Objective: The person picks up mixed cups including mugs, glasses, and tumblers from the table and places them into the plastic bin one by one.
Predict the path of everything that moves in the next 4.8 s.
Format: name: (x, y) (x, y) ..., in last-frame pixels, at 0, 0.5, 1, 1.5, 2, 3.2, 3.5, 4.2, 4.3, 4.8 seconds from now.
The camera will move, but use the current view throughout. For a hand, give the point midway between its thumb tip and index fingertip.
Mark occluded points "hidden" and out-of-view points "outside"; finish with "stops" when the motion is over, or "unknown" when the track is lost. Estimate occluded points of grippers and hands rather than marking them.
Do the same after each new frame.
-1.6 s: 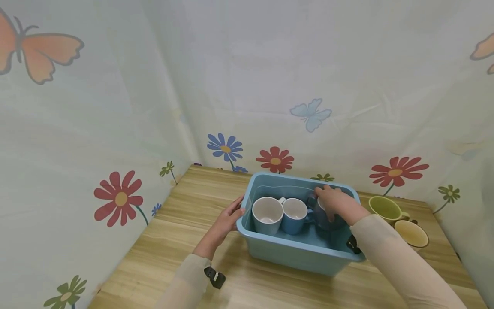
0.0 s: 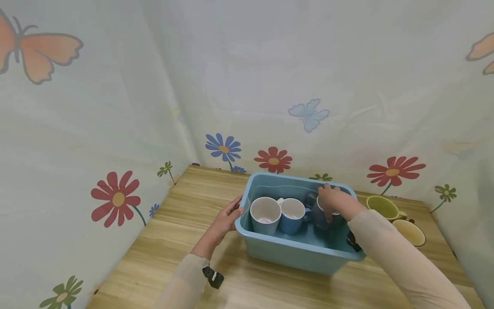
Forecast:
dark blue mug with white interior: (325, 215) (326, 214) (326, 212) (327, 215) (327, 218) (323, 221) (322, 223) stops
right hand: (318, 207) (319, 204) (317, 205) (317, 208) (316, 212) (314, 213) (313, 215) stops

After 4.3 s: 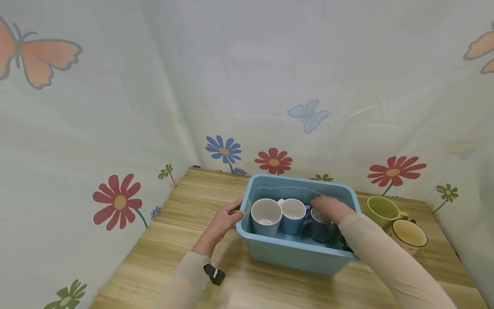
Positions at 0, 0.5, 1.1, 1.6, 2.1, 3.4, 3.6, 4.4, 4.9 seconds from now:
right hand: (315, 217) (315, 219) (315, 220) (310, 215) (306, 204) (339, 190) (345, 192) (373, 198) (379, 205)

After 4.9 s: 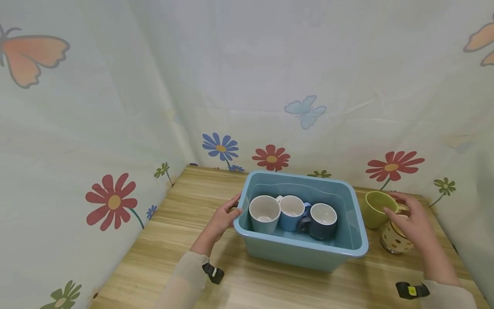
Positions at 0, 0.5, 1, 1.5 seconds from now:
right hand: (378, 200) (385, 205) (390, 208) (390, 214)

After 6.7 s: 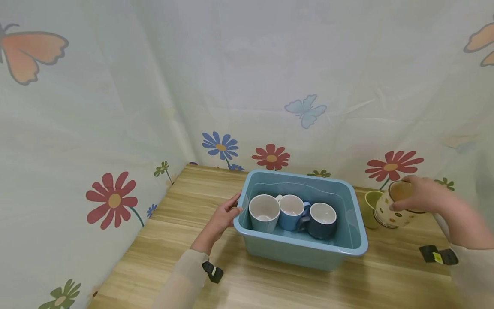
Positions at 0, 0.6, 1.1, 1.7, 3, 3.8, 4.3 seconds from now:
cream mug with brown spots: hidden (384, 191) (370, 189) (358, 191) (339, 210) (335, 220) (333, 224)

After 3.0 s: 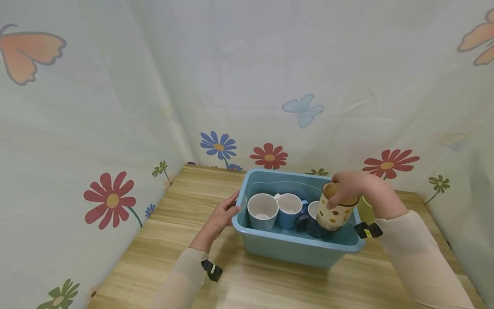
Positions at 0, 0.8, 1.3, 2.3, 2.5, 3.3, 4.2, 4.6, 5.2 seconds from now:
cream mug with brown spots: (337, 207) (333, 217) (331, 222) (329, 224) (330, 225) (331, 229) (329, 232) (328, 233) (325, 234)
right hand: (322, 194) (320, 203) (318, 209) (317, 216) (318, 218) (320, 224) (314, 228) (311, 229) (308, 231)

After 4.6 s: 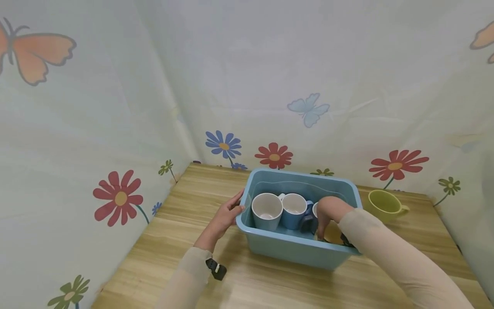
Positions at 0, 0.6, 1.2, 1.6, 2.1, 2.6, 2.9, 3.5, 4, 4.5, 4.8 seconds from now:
right hand: (316, 229) (312, 232) (317, 229) (321, 224) (317, 211) (315, 205) (317, 206) (322, 205) (325, 197) (340, 187) (358, 180)

